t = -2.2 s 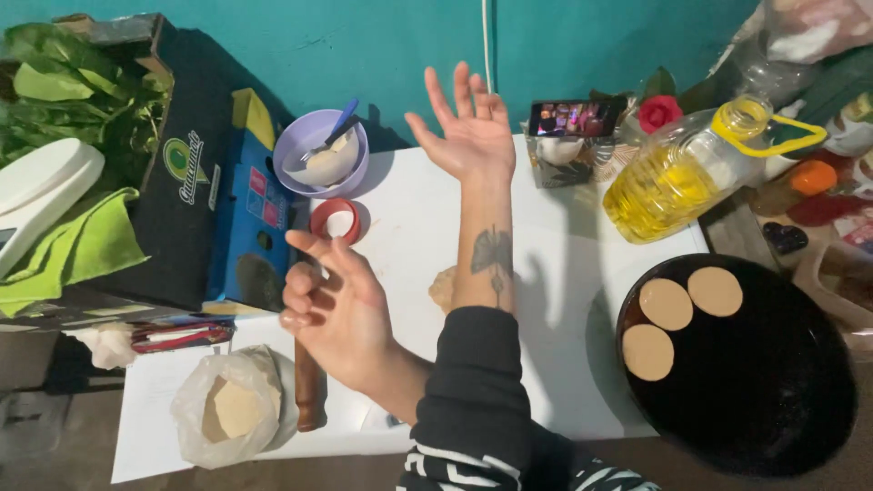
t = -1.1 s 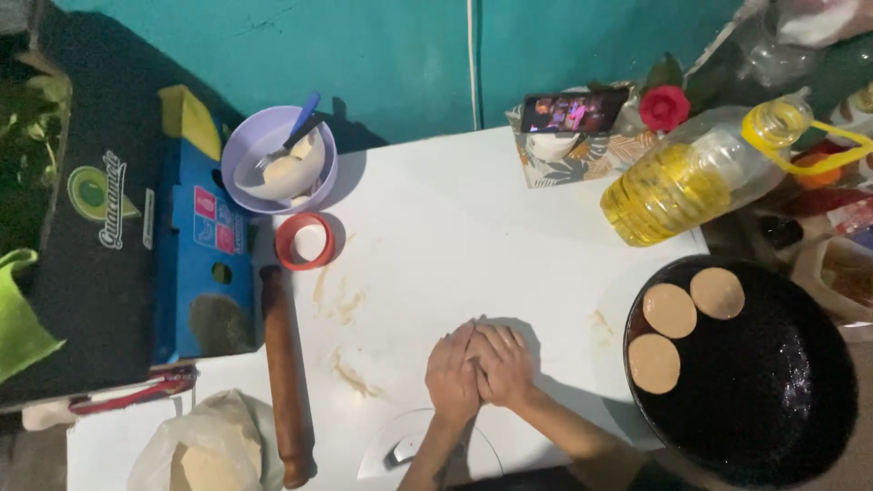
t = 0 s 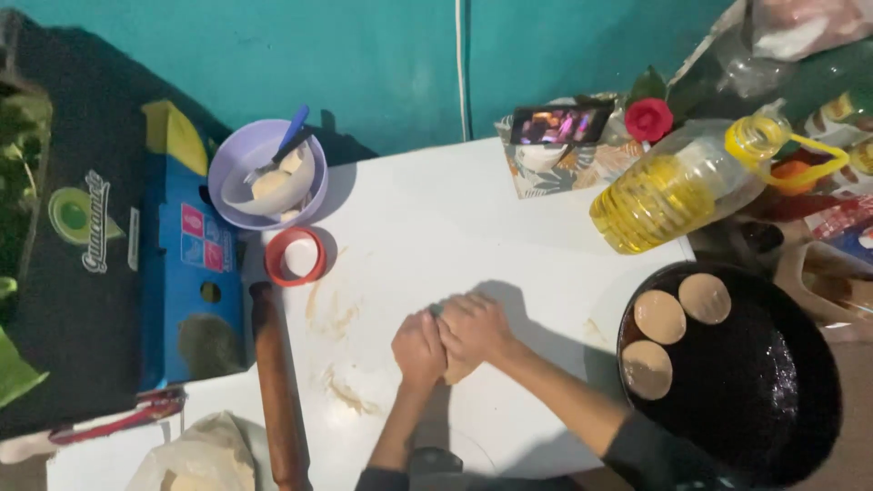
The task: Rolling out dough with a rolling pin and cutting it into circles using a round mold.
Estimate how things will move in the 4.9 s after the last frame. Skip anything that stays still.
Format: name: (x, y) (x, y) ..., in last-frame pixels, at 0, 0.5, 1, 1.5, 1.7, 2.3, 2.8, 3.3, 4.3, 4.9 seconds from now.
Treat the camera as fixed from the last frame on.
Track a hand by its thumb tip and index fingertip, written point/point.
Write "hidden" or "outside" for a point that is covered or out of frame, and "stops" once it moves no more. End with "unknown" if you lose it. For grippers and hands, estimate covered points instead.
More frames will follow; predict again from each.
tan lump of dough: (452, 355) (455, 369) (449, 381) (445, 366) (450, 375) (457, 369) (441, 344) (459, 329) (478, 407) (408, 403)
left hand: (431, 312)/(436, 323) (453, 374)/(449, 365) (433, 329)/(435, 344) (444, 370)/(442, 361) (427, 344)/(424, 333) (388, 376)/(390, 352) (397, 324)/(411, 299) (456, 319)/(434, 287) (465, 388)/(452, 354) (396, 390)/(399, 366)
right hand: (444, 320)/(456, 319) (459, 382)/(458, 362) (441, 336)/(449, 342) (449, 369)/(447, 352) (441, 369)/(440, 339) (418, 407)/(415, 373) (439, 351)/(440, 343) (462, 276)/(456, 271) (481, 354)/(478, 349) (433, 377)/(440, 347)

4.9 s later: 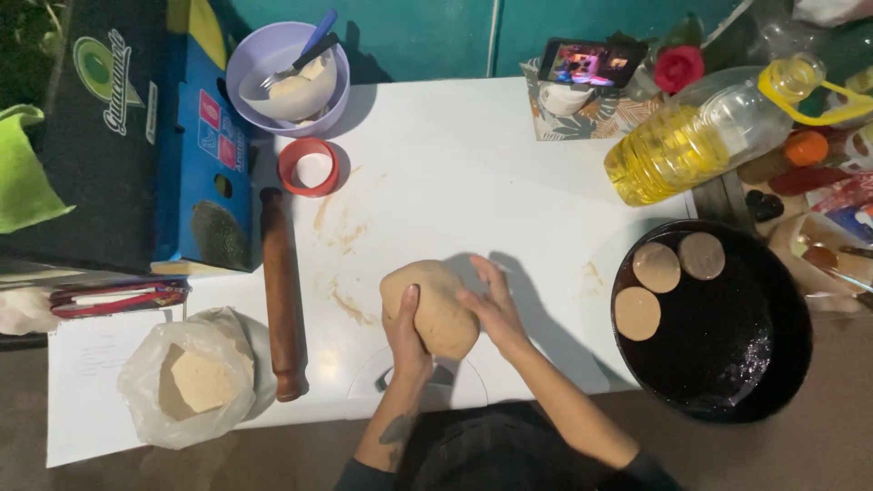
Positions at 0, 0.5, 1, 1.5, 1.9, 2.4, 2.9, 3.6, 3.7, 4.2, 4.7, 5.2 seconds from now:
tan lump of dough: (431, 308) (465, 317) (490, 312) (483, 286) (448, 247) (436, 241) (445, 252) (444, 235) stops
wooden rolling pin: (282, 295) (282, 295) (282, 295) (282, 295) (282, 295) (284, 281) (322, 291) (439, 247) (439, 242) (436, 244) (435, 213) (433, 257)
left hand: (425, 291)/(423, 276) (466, 306)/(452, 284) (505, 301)/(472, 280) (486, 281)/(464, 261) (410, 300)/(375, 285) (313, 345)/(280, 335) (332, 359)/(300, 351) (397, 234)/(381, 208) (393, 212)/(382, 195) (391, 226)/(380, 196) (386, 174)/(377, 138) (379, 277)/(382, 242)
right hand: (458, 287)/(463, 266) (499, 271)/(477, 280) (497, 267)/(491, 273) (479, 267)/(481, 256) (437, 298)/(447, 247) (412, 287)/(420, 238) (450, 276)/(444, 249) (480, 235)/(498, 200) (482, 208)/(496, 180) (483, 224)/(499, 184) (475, 167)/(493, 136) (489, 263)/(491, 229)

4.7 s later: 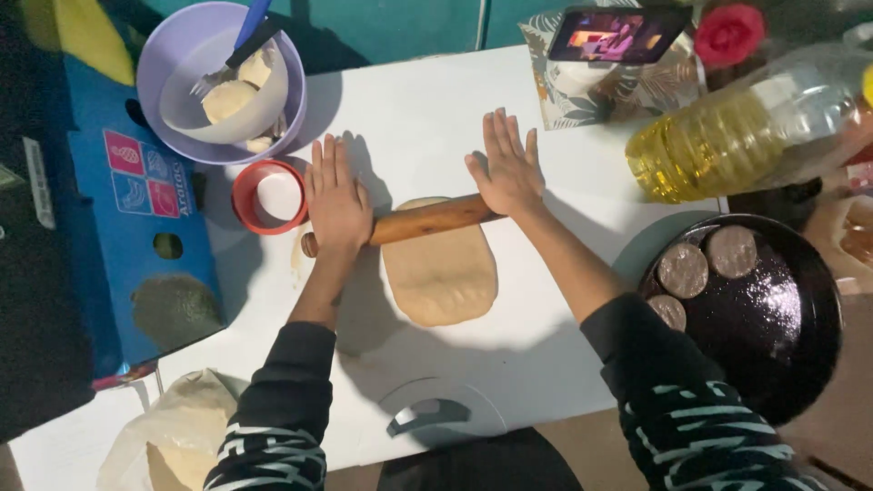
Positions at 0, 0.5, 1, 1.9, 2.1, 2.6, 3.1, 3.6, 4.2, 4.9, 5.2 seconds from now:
wooden rolling pin: (423, 221) (428, 295) (435, 327) (439, 321) (439, 320) (437, 329) (432, 279) (427, 247) (442, 342) (431, 234) (425, 197)
left hand: (359, 193)/(339, 147) (368, 324)/(366, 288) (392, 342)/(361, 299) (381, 314)/(364, 277) (378, 299)/(356, 259) (387, 330)/(368, 292) (373, 274)/(353, 241) (360, 205)/(339, 180) (412, 379)/(387, 345) (367, 207)/(355, 192) (358, 153)/(346, 150)
right hand: (467, 168)/(487, 123) (495, 304)/(496, 270) (488, 329)/(502, 284) (499, 299)/(502, 261) (493, 278)/(493, 242) (499, 319)/(502, 277) (487, 247)/(492, 209) (479, 173)/(497, 139) (503, 365)/(511, 321) (478, 188)/(486, 144) (471, 130)/(485, 93)

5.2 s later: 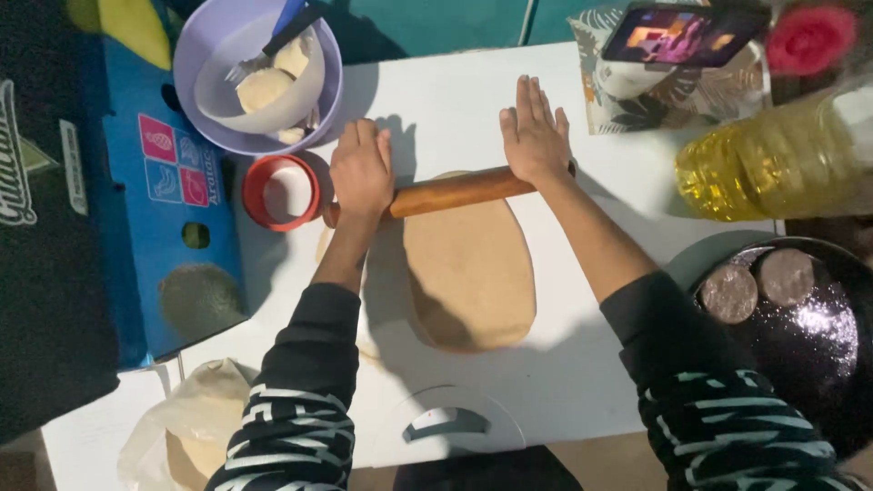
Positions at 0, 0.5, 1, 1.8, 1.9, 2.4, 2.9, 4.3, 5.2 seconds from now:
tan lump of dough: (468, 263) (468, 263) (468, 263) (466, 261) (468, 259) (473, 276) (509, 405) (472, 288) (472, 288)
wooden rolling pin: (450, 192) (461, 272) (458, 330) (353, 368) (322, 359) (303, 365) (308, 391) (469, 348) (461, 300)
left hand: (385, 143)/(374, 139) (422, 310)/(406, 271) (402, 303)/(386, 261) (370, 427)/(337, 407) (355, 414)/(321, 402) (345, 387)/(291, 378) (468, 403)/(469, 360) (433, 353)/(409, 314) (418, 279)/(391, 240)
right hand: (503, 125)/(521, 87) (527, 284)/(533, 246) (511, 284)/(525, 235) (484, 181)/(494, 156) (453, 182)/(474, 141) (459, 225)/(460, 199) (542, 436)/(537, 397) (527, 334)/(539, 294) (510, 274)/(530, 230)

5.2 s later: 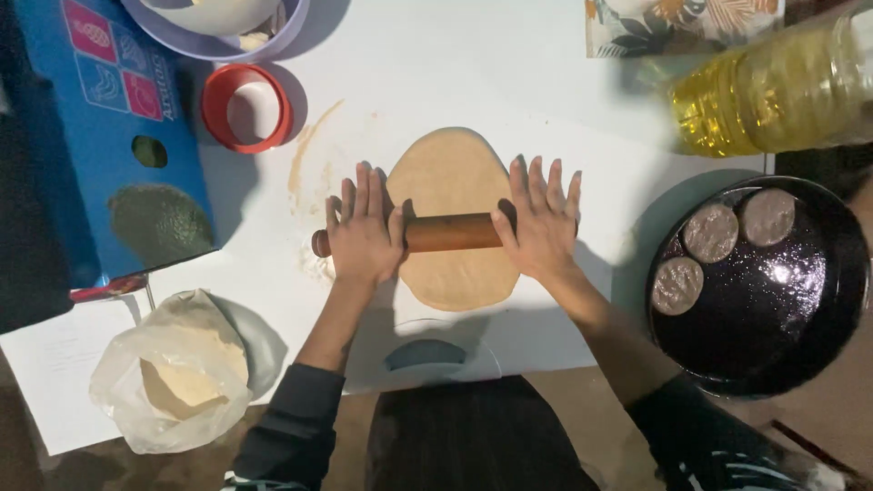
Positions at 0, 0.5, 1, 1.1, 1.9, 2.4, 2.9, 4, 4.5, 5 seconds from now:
tan lump of dough: (453, 218) (453, 218) (453, 218) (453, 218) (453, 218) (453, 218) (453, 218) (470, 221) (499, 376) (508, 239)
wooden rolling pin: (445, 233) (446, 323) (447, 204) (442, 174) (444, 176) (457, 275) (457, 369) (276, 326) stops
left hand: (401, 213)/(372, 171) (413, 346)/(388, 305) (399, 216)/(366, 175) (391, 167)/(362, 130) (391, 167)/(374, 137) (397, 211)/(378, 175) (421, 355)/(404, 311) (357, 323)/(304, 303) (445, 331)/(423, 285) (405, 241)/(405, 218)
right hand: (497, 211)/(521, 163) (508, 337)/(519, 294) (511, 202)/(535, 154) (511, 155)/(532, 106) (509, 160)/(522, 115) (521, 194)/(534, 156) (525, 342)/(530, 300) (445, 146)/(463, 112) (531, 440)/(532, 400) (600, 248)/(595, 230)

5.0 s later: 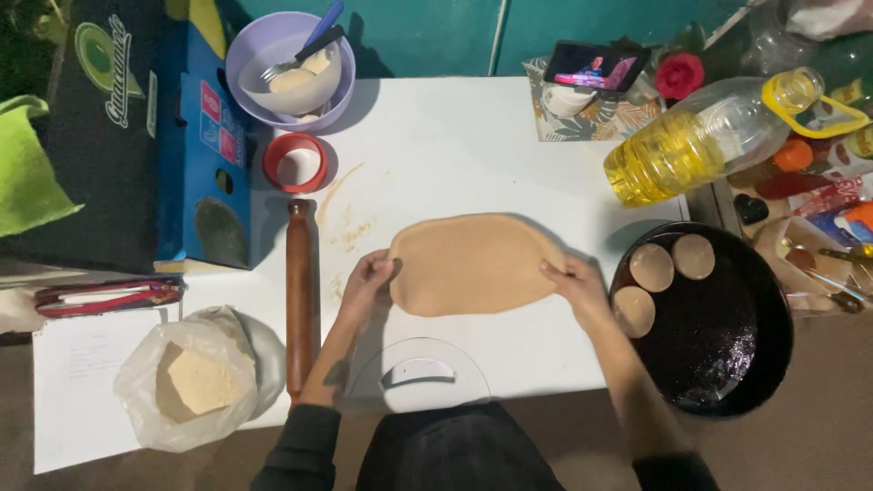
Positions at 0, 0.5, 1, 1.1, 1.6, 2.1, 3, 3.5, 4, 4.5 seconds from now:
tan lump of dough: (475, 263) (462, 254) (440, 262) stops
wooden rolling pin: (303, 303) (303, 303) (303, 303) (303, 303) (332, 290) (418, 265) (415, 294) (418, 220) (414, 212) (412, 253)
left hand: (396, 273)/(395, 262) (419, 259)/(402, 261) (399, 293)/(370, 262) (394, 303)/(365, 268) (330, 339)/(293, 319) (387, 274)/(357, 242) (386, 319)/(362, 284) (379, 201)/(368, 194) (373, 179)/(365, 174) (373, 276)/(362, 250)
right hand: (543, 267)/(539, 258) (508, 240)/(527, 235) (491, 281)/(517, 246) (485, 287)/(509, 247) (459, 295)/(467, 254) (462, 269)/(472, 229) (458, 308)/(467, 264) (459, 193)/(470, 164) (458, 171)/(474, 150) (466, 271)/(466, 245)

